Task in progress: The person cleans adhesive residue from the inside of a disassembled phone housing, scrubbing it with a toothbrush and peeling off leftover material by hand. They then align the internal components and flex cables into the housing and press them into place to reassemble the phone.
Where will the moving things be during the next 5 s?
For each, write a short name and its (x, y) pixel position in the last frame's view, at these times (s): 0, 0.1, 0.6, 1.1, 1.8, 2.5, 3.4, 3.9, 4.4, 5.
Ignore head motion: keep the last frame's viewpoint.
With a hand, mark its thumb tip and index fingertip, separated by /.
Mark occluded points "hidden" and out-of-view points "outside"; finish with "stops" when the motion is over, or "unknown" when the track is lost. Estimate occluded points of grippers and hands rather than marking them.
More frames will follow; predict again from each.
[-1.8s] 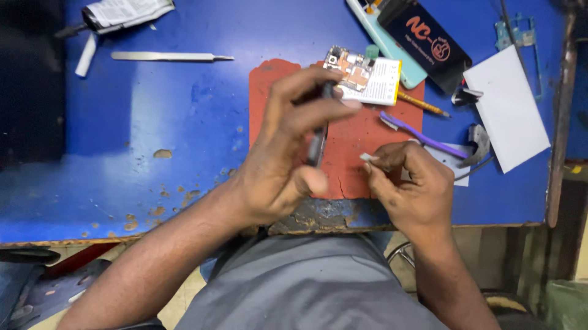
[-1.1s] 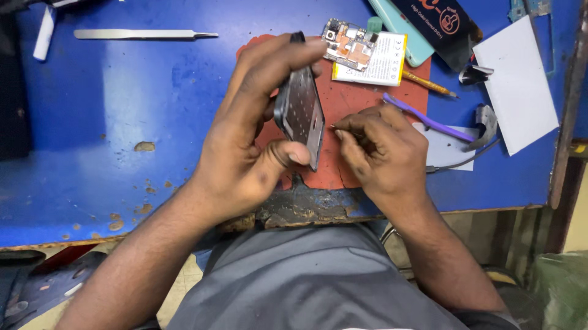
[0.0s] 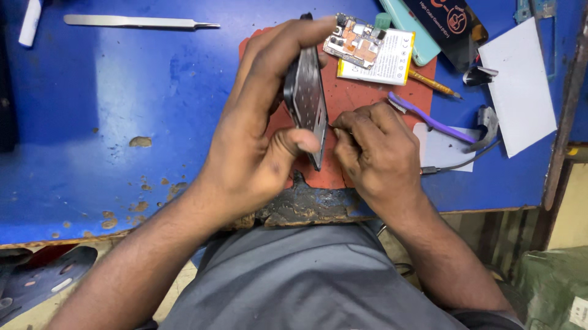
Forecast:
black and silver phone housing: (307, 93) (308, 100) (323, 137) (348, 166) (352, 137) (345, 153) (343, 177) (338, 183) (333, 197) (331, 199)
small metal blade: (333, 126) (333, 129) hidden hidden (347, 146) hidden (351, 147) (349, 147) (348, 161) (349, 152)
left hand: (316, 154)/(296, 47) (324, 166)/(302, 63) (342, 197)/(343, 117) (350, 188)/(376, 151) (376, 184)/(374, 127) (349, 176)/(369, 158) (343, 212)/(350, 248) (337, 233)/(346, 269) (335, 247)/(341, 278) (333, 247)/(338, 279)
right hand: (341, 133)/(342, 120) (340, 134)/(341, 121) (340, 141)/(349, 131) (356, 147)/(363, 128) (351, 154)/(357, 140) (353, 167)/(359, 151) (356, 154)/(360, 144) (355, 153)/(360, 145) (355, 167)/(358, 157) (357, 158)/(360, 150)

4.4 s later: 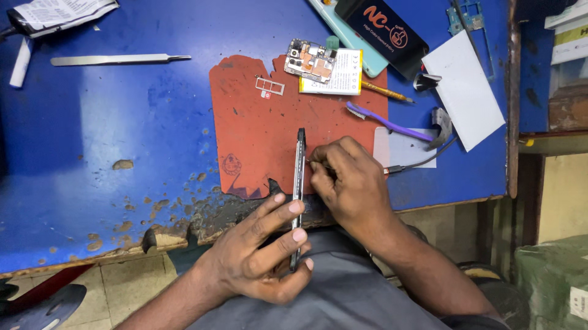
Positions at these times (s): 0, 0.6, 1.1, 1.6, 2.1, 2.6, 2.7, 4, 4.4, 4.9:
black and silver phone housing: (298, 194) (296, 196) (296, 195) (297, 185) (293, 171) (292, 172) (291, 173) (271, 159) (274, 152) (268, 148)
small metal blade: (310, 161) (309, 153) (307, 189) (325, 181) (311, 140) (308, 139) (305, 152) (311, 128) stops
left hand: (305, 241)/(308, 265) (303, 241)/(305, 266) (302, 237)/(302, 265) (306, 238)/(300, 254) (294, 235)/(293, 234) (290, 224)/(290, 234) (291, 224)/(289, 235) (277, 205)/(245, 179) (280, 197)/(252, 145) (277, 196)/(244, 135)
right hand: (317, 167)/(317, 158) (317, 158)/(318, 151) (315, 195)/(315, 185) (331, 182)/(332, 177) (320, 144)/(319, 137) (315, 142)/(315, 135) (313, 154)/(313, 147) (318, 132)/(319, 124) (314, 134)/(313, 125) (315, 130)/(315, 120)

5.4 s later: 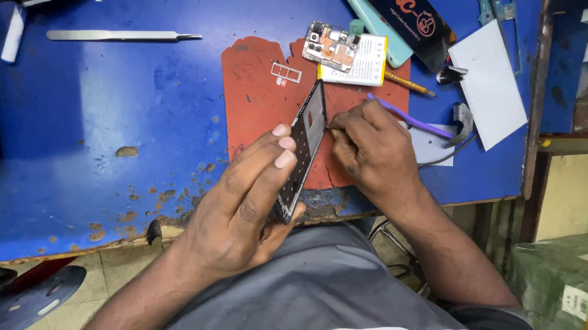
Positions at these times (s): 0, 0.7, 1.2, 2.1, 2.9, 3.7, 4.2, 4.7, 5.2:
black and silver phone housing: (301, 152) (314, 157) (313, 166) (311, 178) (314, 176) (313, 183) (316, 184) (320, 186) (260, 206)
small metal blade: (329, 127) (329, 123) (327, 131) (322, 154) (312, 188) hidden hidden hidden (323, 162)
left hand: (302, 202)/(287, 154) (299, 215)/(307, 213) (301, 226)/(310, 226) (305, 230)/(309, 231) (301, 229)/(303, 229) (300, 237)/(312, 225) (305, 239)/(316, 228) (306, 241)/(318, 232) (242, 274)/(167, 164)
right hand: (336, 134)/(335, 123) (340, 132)/(343, 123) (337, 141)/(339, 131) (331, 161)/(333, 154) (323, 197)/(326, 189) (314, 244)/(317, 234) (318, 244)/(322, 237) (320, 243)/(322, 243) (423, 158)/(416, 137)

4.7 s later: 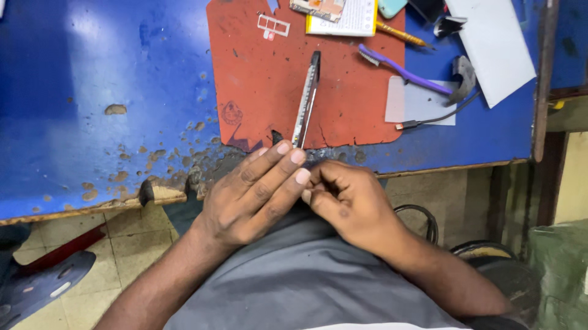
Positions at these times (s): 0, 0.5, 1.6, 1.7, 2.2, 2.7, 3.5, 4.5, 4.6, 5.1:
black and silver phone housing: (303, 124) (219, 98) outside outside outside (79, 19) (168, 56) outside outside (125, 52)
purple toothbrush: (405, 72) (402, 71) (287, 126) (271, 98) (253, 132) (305, 77) (279, 37) (284, 99) (307, 73) (248, 40)
left hand: (292, 185)/(301, 169) (199, 167)/(116, 49) outside outside outside outside outside outside outside outside
right hand: (310, 193)/(312, 193) (412, 90)/(401, 63) (278, 142)/(264, 121) (266, 116)/(256, 92) (267, 142)/(256, 124) (303, 89)/(292, 54) (269, 51)/outside (290, 117)/(281, 88) (307, 97)/(304, 73) (242, 73)/(225, 39)

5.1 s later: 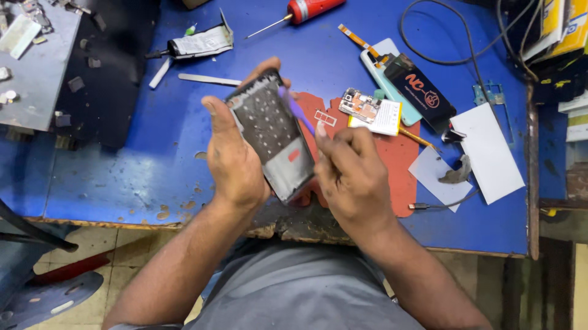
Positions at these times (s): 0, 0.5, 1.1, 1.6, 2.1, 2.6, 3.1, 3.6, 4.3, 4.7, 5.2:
black and silver phone housing: (271, 136) (260, 138) (292, 172) (299, 161) (296, 148) (236, 109) (242, 119) (255, 130) (251, 123) (305, 138) (333, 139)
small metal blade: (356, 193) (356, 193) (356, 193) (356, 193) (356, 193) (356, 193) (356, 193) (356, 193) (356, 193) (359, 187) (370, 181)
purple toothbrush: (311, 126) (381, 170) (335, 133) (338, 132) (330, 141) (358, 174) (303, 210) (340, 165) (424, 172) stops
left hand: (201, 99)/(269, 64) (184, 89)/(265, 67) (240, 124)/(299, 106) (240, 122)/(300, 98) (238, 110)/(287, 86) (144, 87)/(212, 54) (154, 91)/(219, 63) (173, 95)/(236, 67) (175, 92)/(234, 70) (272, 127)/(294, 95) (327, 103)/(343, 89)
right hand: (321, 153)/(318, 135) (380, 185)/(385, 175) (346, 152)/(345, 131) (355, 151)/(359, 138) (338, 159)/(341, 145) (363, 188)/(366, 178) (315, 220)/(310, 209) (346, 178)/(348, 173) (425, 173)/(428, 169) (362, 193)/(365, 187) (370, 180)/(379, 181)

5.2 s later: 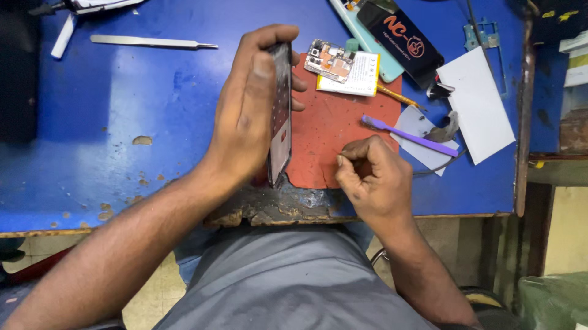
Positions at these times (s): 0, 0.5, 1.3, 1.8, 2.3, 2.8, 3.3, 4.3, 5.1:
black and silver phone housing: (280, 115) (275, 100) (273, 104) (274, 103) (260, 115) (256, 154) (258, 171) (257, 113) (254, 112)
small metal blade: (341, 157) (294, 148) (284, 148) (285, 145) (284, 157) (283, 171) (283, 175) (282, 148) (282, 150)
left hand: (259, 65)/(290, 41) (267, 32)/(286, 29) (266, 33)/(276, 63) (265, 36)/(280, 59) (250, 71)/(268, 57) (255, 204)/(262, 126) (263, 228)/(269, 144) (232, 67)/(253, 64) (227, 77)/(251, 56)
right hand: (341, 157)/(351, 158) (305, 152)/(303, 141) (292, 155)/(291, 144) (294, 150)/(293, 142) (290, 162)/(292, 154) (292, 178)/(291, 168) (290, 179)/(292, 171) (291, 154)/(289, 145) (291, 156)/(290, 147)

